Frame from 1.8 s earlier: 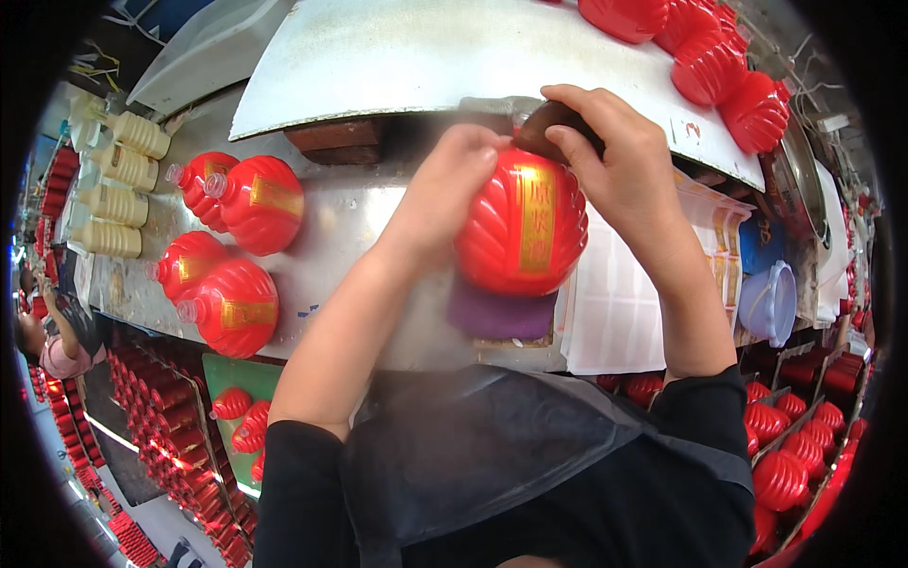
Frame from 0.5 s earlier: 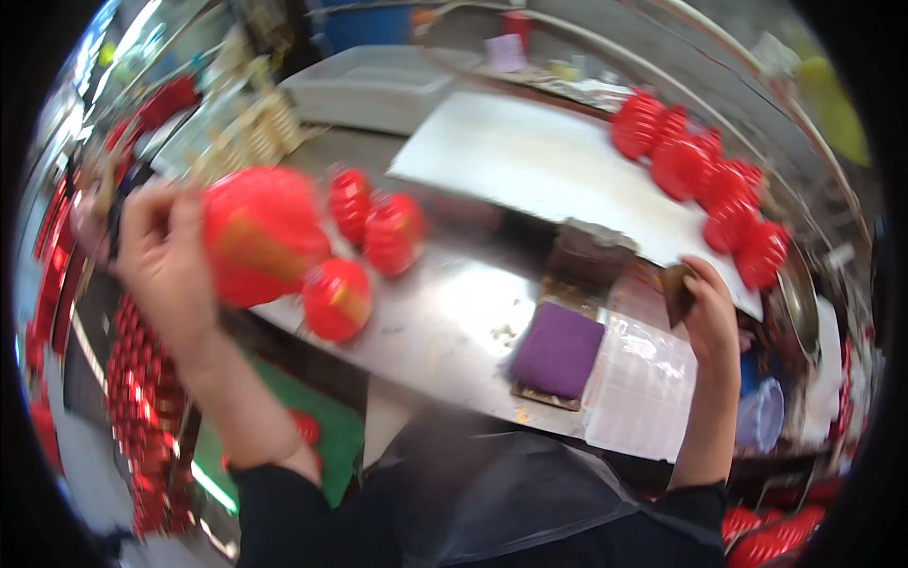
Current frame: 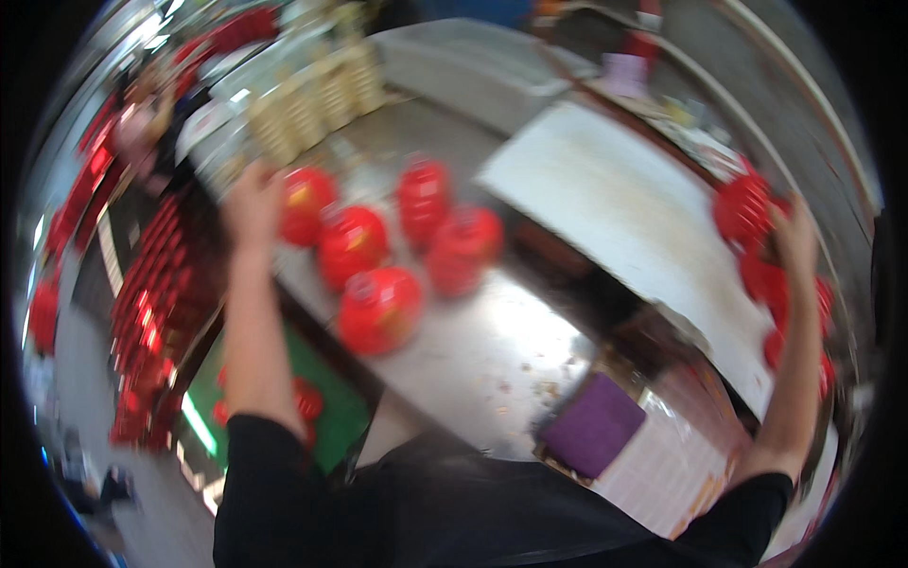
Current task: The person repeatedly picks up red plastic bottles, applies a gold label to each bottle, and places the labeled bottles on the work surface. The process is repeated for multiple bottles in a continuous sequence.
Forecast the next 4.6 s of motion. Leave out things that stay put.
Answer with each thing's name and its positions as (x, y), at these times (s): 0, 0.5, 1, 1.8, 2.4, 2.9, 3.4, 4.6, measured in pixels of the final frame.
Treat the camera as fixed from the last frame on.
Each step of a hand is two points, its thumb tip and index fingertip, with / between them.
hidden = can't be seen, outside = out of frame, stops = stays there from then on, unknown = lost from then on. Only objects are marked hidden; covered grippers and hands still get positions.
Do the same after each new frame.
red plastic bottle: (742, 209) (744, 213) (728, 336) (610, 374) (610, 362) (624, 378) (632, 389) (638, 391)
dark brown scraper: (737, 393) (753, 379) (771, 361) (603, 476) (615, 528) (621, 559) hidden (669, 456)
gold label: hidden hidden hidden (690, 536) (674, 534) (654, 517) (695, 400) (692, 412)
left hand: (281, 172)/(270, 176) (239, 184)/(249, 179) (575, 361)/(601, 303) (628, 380)/(624, 315) (622, 382)/(614, 312) (624, 397)/(621, 328) (648, 379)/(644, 321) (638, 410)/(666, 353)
right hand: (775, 204)/(788, 191) (769, 169)/(775, 175) (779, 273)/(777, 279) (636, 433)/(652, 408) (628, 552)/(648, 539) (644, 517)/(634, 518) (652, 428)/(655, 411) (674, 394)/(690, 352)

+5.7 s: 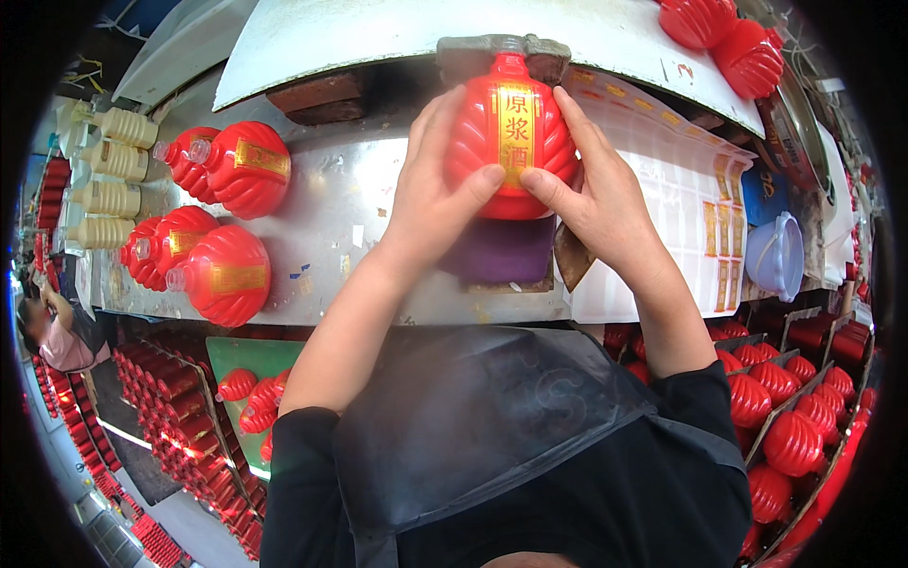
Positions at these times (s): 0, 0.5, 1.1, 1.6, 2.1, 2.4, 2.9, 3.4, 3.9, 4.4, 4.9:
dark brown scraper: (573, 256) (576, 252) (589, 246) (590, 243) (585, 209) (589, 208) (592, 210) (522, 101) (519, 88) (515, 76) (511, 56)
gold label: (516, 136) (515, 137) (518, 135) (520, 131) (521, 111) (518, 101) (518, 103) (519, 122) stops
left hand: (503, 172)/(457, 90) (482, 164)/(455, 93) (475, 151)/(452, 93) (512, 161)/(448, 95) (520, 169)/(448, 93) (517, 175)/(471, 78) (512, 183)/(507, 93) (512, 177)/(487, 72) (472, 130)/(469, 82) (490, 139)/(455, 72) (510, 117)/(475, 86)
right hand: (524, 173)/(559, 91) (536, 165)/(558, 90) (554, 156)/(552, 92) (556, 149)/(556, 89) (534, 139)/(517, 95) (538, 147)/(519, 88) (543, 159)/(529, 94) (528, 92)/(516, 57) (546, 209)/(541, 198) (524, 77)/(517, 45) (515, 52)/(503, 22)

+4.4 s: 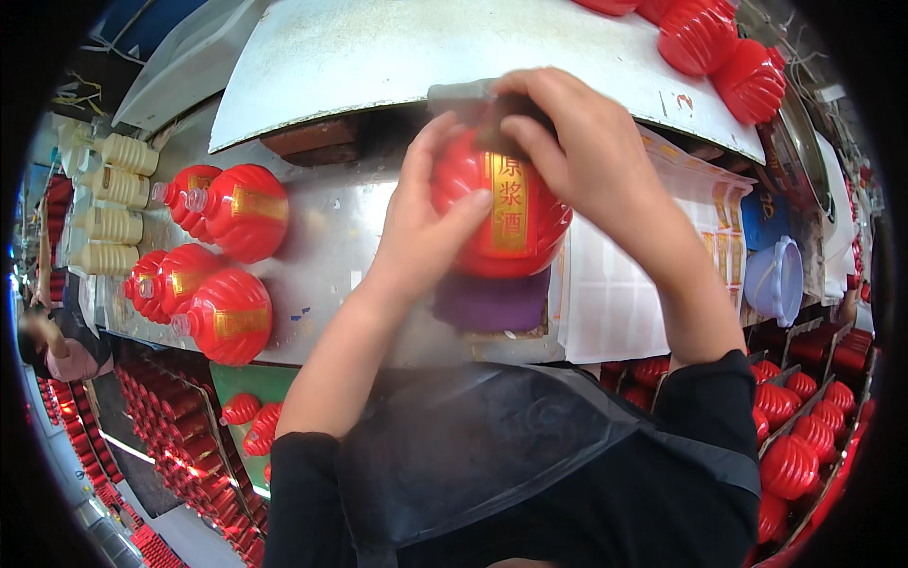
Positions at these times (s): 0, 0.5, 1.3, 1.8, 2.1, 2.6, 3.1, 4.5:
red plastic bottle: (501, 199) (508, 210) (510, 224) (508, 224) (496, 209) (503, 220) (510, 226) (362, 269)
dark brown scraper: (508, 125) (504, 102) (535, 133) (544, 147) (537, 238) (564, 201) (598, 175) (629, 164)
gold label: (508, 196) (515, 208) (507, 235) (508, 236) (497, 211) (510, 238) (515, 238) (437, 209)
left hand: (482, 192)/(448, 117) (503, 165)/(469, 129) (522, 209)/(476, 129) (512, 171)/(488, 121) (479, 134)/(479, 117) (472, 146)/(480, 132) (524, 177)/(480, 129) (316, 207)/(296, 217)
right hand: (516, 126)/(509, 92) (508, 97)/(495, 65) (546, 138)/(529, 94) (555, 160)/(549, 128) (547, 271)/(542, 270) (560, 208)/(548, 175) (591, 181)/(593, 151) (642, 154)/(631, 107)

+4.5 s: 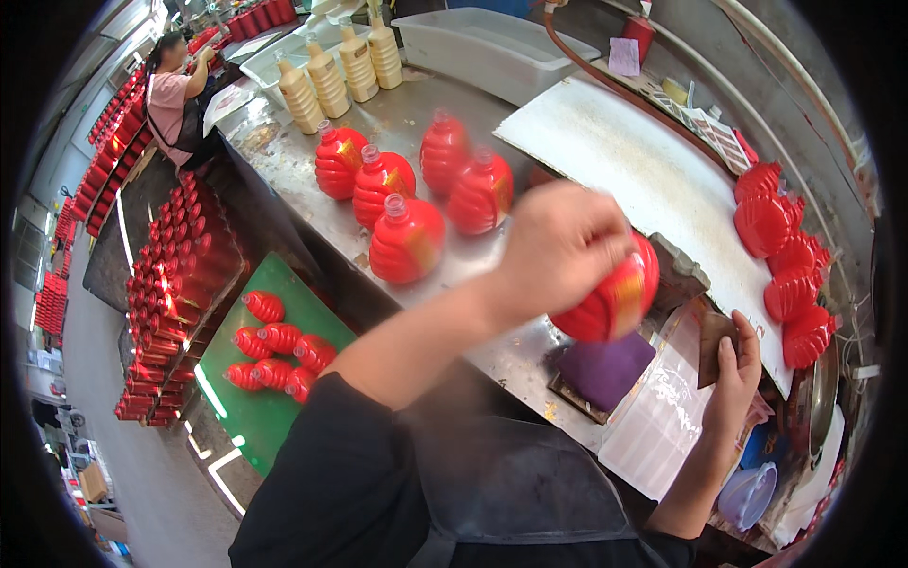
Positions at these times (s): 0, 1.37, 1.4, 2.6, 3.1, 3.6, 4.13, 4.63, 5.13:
red plastic bottle: (606, 287) hidden hidden (418, 125) stops
red plastic bottle: (766, 224) (763, 247) (756, 258) (617, 315) (629, 318) (642, 328) (647, 318) stops
dark brown scraper: (714, 345) (784, 296) (782, 305) hidden hidden (687, 453) (678, 419) (665, 380) (667, 377)
gold label: (626, 294) hidden hidden hidden hidden (412, 116) stops
gold label: (719, 444) (719, 444) (719, 444) (710, 447) (672, 462) (680, 407) (664, 309) (659, 315) (657, 315)
left hand: (621, 240)/(611, 235) (459, 96)/(466, 85) (487, 113)/(496, 99) (621, 301)/(616, 255) (627, 314)/(621, 258) (630, 354)/(630, 273) (654, 297)/(642, 256) (639, 343)/(637, 267) (632, 345)/(659, 282)
right hand: (725, 341)/(733, 313) (789, 227)/(790, 230) (783, 233)/(783, 235) (688, 480)/(698, 465) (635, 493)/(652, 481) (692, 398)/(683, 399) (640, 364)/(643, 330) (665, 329)/(670, 297) (657, 323)/(667, 289)

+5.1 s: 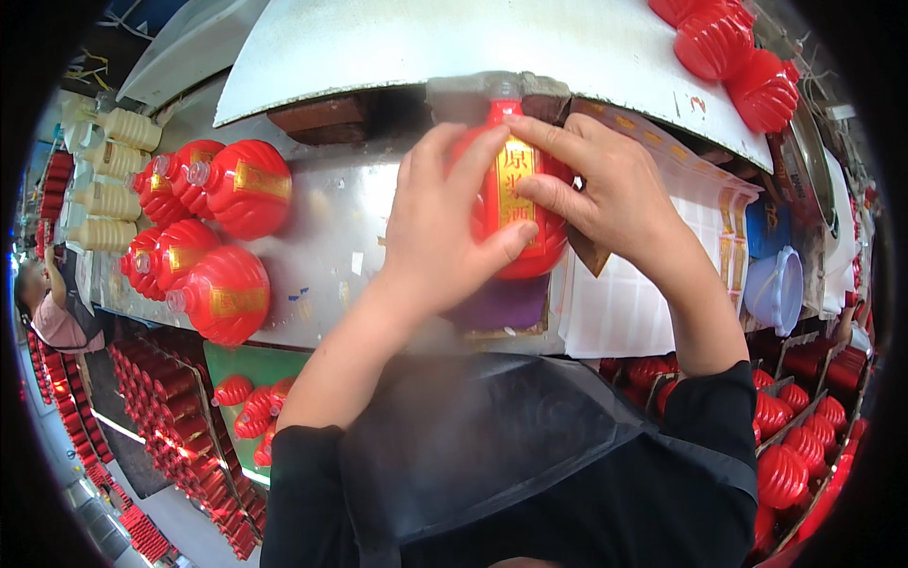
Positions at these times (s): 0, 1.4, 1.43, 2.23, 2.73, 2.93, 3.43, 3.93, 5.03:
dark brown scraper: (589, 248) (567, 296) (566, 296) (566, 299) (570, 299) (566, 300) (586, 283) (591, 230) (526, 164)
gold label: (516, 186) (512, 205) (511, 204) (510, 207) (512, 206) (511, 206) (512, 204) (511, 196) (509, 193)
left hand: (518, 229)/(497, 131) (496, 202)/(466, 139) (498, 203)/(467, 139) (483, 195)/(465, 139) (500, 203)/(465, 140) (503, 204)/(465, 142) (501, 205)/(464, 139) (504, 211)/(456, 136) (484, 193)/(456, 132)
right hand: (532, 185)/(519, 130) (525, 213)/(554, 130) (525, 214)/(554, 130) (522, 218)/(551, 129) (529, 211)/(549, 131) (522, 217)/(551, 132) (542, 192)/(549, 134) (542, 140)/(538, 126) (544, 173)/(529, 157)

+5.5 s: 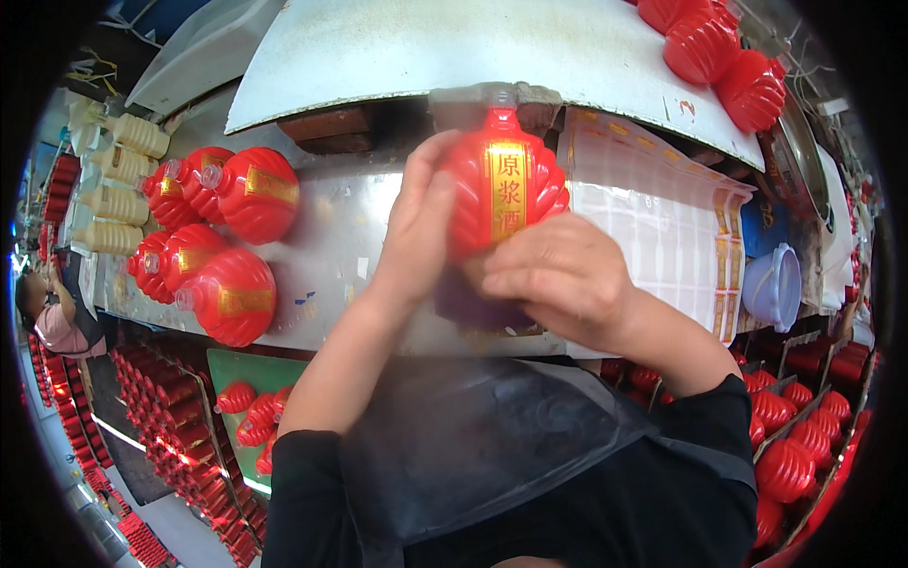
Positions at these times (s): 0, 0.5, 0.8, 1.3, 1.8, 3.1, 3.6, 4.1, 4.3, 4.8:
red plastic bottle: (504, 192) (507, 208) (508, 212) (504, 210) (502, 218) (512, 222) (510, 229) (508, 222) (506, 220) (500, 219)
dark brown scraper: (485, 273) (516, 129) (517, 113) (524, 247) (523, 181) (600, 245) (584, 274) (583, 277) (599, 265) (507, 191)
gold label: (506, 192) (511, 209) (513, 210) (507, 206) (513, 239) (509, 243) (512, 250) (509, 243) stops
left hand: (455, 172)/(458, 135) (506, 173)/(470, 123) (514, 180)/(472, 119) (484, 140)/(472, 111) (475, 148)/(473, 119) (494, 163)/(480, 124) (498, 186)/(485, 130) (487, 166)/(479, 124) (485, 158)/(481, 122) (460, 137)/(474, 117)
right hand: (517, 265)/(504, 261) (520, 119)/(509, 92) (518, 109)/(508, 81) (551, 249)/(550, 247) (532, 190)/(523, 158) (581, 185)/(574, 172) (527, 183)/(516, 165) (530, 213)/(527, 161) (544, 196)/(520, 164) (550, 215)/(538, 206)

